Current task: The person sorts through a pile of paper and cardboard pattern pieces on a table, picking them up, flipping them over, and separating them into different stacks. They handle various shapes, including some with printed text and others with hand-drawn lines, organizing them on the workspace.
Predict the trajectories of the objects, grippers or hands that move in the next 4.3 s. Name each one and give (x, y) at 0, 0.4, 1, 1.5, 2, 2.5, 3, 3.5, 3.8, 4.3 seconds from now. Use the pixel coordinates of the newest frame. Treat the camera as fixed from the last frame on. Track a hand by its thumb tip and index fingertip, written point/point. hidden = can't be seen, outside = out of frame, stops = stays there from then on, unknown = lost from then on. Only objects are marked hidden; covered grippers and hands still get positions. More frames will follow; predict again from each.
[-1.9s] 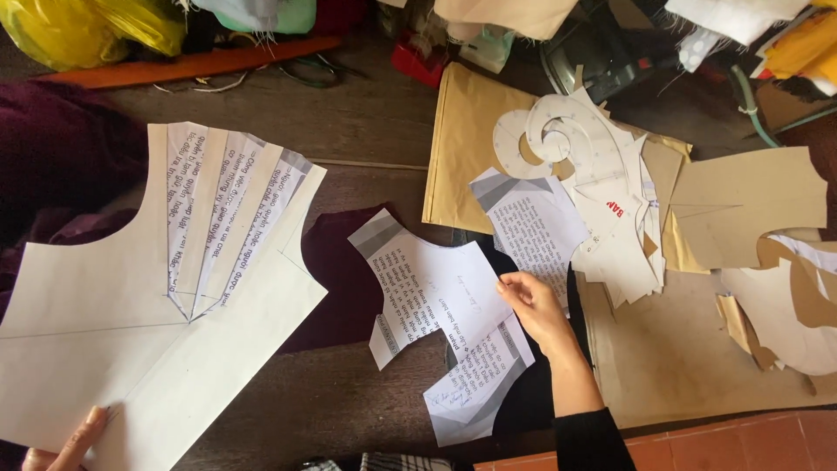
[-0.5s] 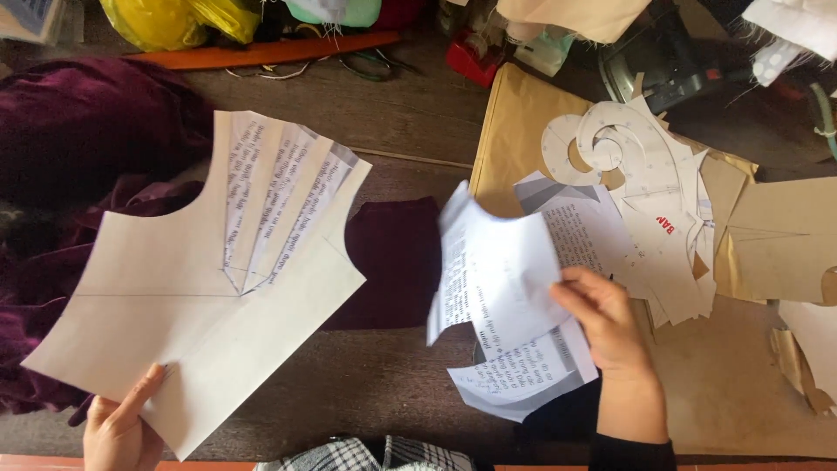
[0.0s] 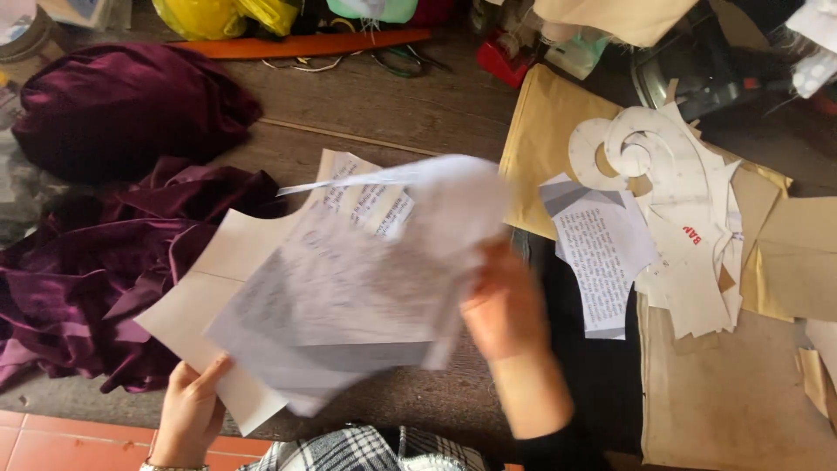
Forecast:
large cream bodice pattern with fanned strips: (255, 262) (270, 275) stops
white printed paper bodice pattern with dart notch: (373, 281) (337, 295) (309, 306) (312, 298) (312, 296) (313, 293) stops
left hand: (230, 354)/(231, 341) (180, 366)/(145, 341) (266, 377)/(294, 391) (277, 365)/(282, 377) (285, 355)/(283, 377) (285, 353)/(286, 366) (284, 354)/(284, 371) (285, 355)/(268, 387) (287, 355)/(262, 387) (287, 354)/(271, 383)
right hand: (476, 271)/(487, 247) (385, 323)/(390, 323) (354, 344)/(358, 335) (372, 369)/(370, 379) (443, 304)/(434, 312) (448, 256)/(434, 230) (441, 251)/(427, 227) (431, 251)/(420, 225) (430, 246)/(419, 220) (434, 241)/(419, 222)

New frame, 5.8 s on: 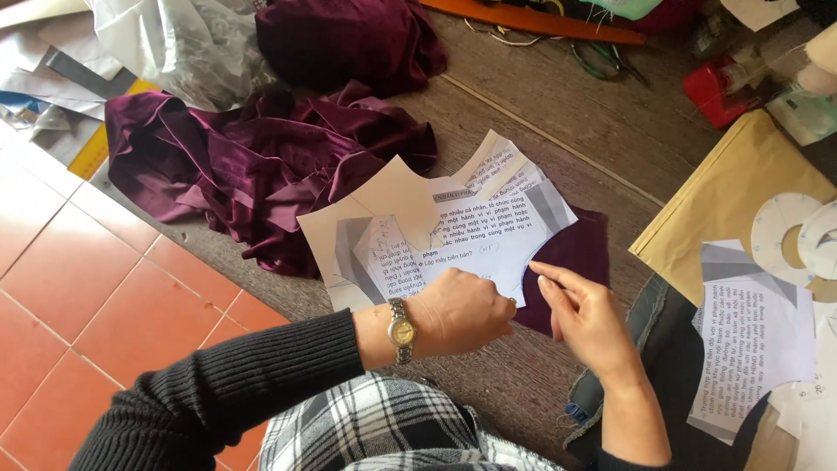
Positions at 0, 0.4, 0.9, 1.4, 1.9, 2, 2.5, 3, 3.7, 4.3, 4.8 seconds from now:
left hand: (509, 326)/(485, 322) (520, 306)/(503, 316) (547, 323)/(512, 320) (551, 327)/(524, 321) (553, 330)/(521, 322) (551, 331)/(519, 321) (449, 293)/(444, 287) (325, 288)/(319, 273) (329, 280)/(330, 268) (326, 258)/(313, 240) (334, 253)/(325, 240)
right hand: (544, 285)/(529, 268) (540, 301)/(521, 283) (532, 306)/(514, 289) (544, 315)/(512, 293) (531, 307)/(514, 292) (530, 304)/(512, 291) (561, 288)/(546, 270) (533, 276)/(534, 245) (520, 279)/(522, 251) (519, 281)/(522, 251) (525, 284)/(520, 257)

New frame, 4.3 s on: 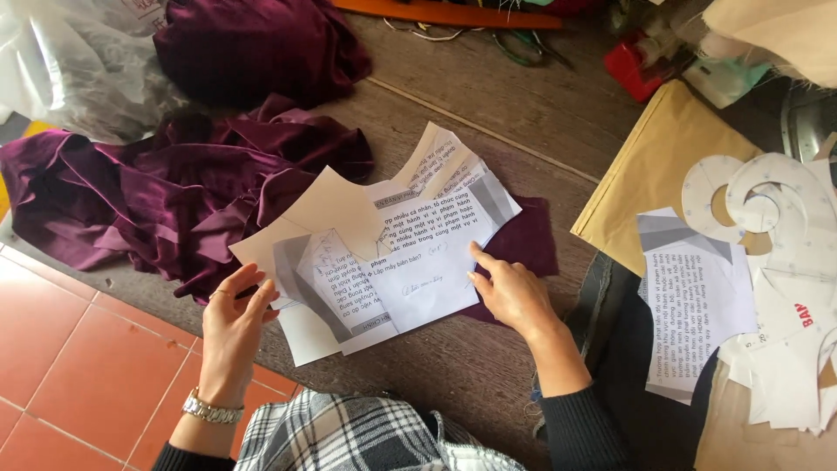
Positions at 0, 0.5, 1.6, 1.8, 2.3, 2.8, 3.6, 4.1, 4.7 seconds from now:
white printed paper bodice pattern with dart notch: (396, 262) (396, 262) (347, 232) (363, 235) (389, 249) (399, 246) stops
left hand: (270, 281)/(255, 264) (279, 274)/(269, 262) (295, 300)/(287, 310) (302, 298)/(293, 311) (320, 303)/(310, 320) (326, 304)/(312, 321) (335, 307)/(333, 318) (334, 308)/(328, 322) (340, 313)/(338, 326)
right hand: (472, 274)/(473, 244) (480, 276)/(473, 249) (543, 247)/(543, 222) (553, 247)/(551, 224) (530, 253)/(529, 224) (518, 249)/(511, 217) (515, 240)/(511, 215) stops

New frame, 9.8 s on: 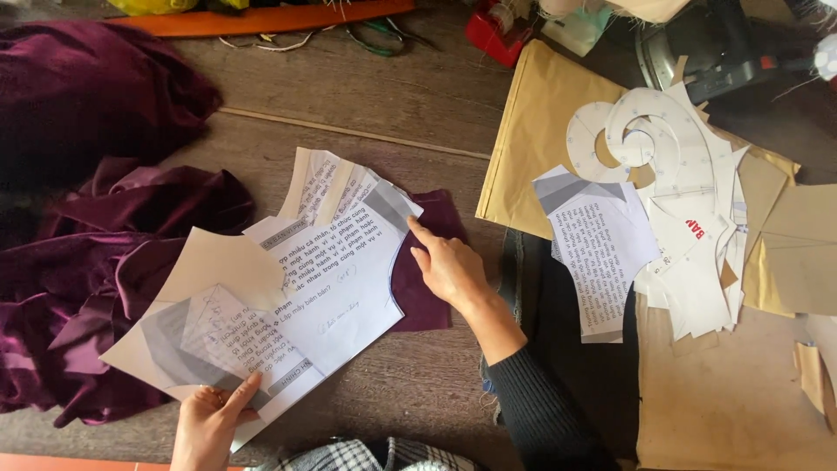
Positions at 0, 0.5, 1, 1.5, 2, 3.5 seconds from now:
left hand: (261, 378)/(252, 409) (262, 376)/(259, 406) (261, 377)/(254, 407) (261, 380)/(244, 422) (262, 380)/(264, 397) (264, 379)/(268, 399)
right hand: (417, 251)/(410, 217) (415, 251)/(411, 216) (416, 250)/(411, 216) (401, 261)/(409, 218) (389, 280)/(412, 218) (389, 280)/(412, 216)

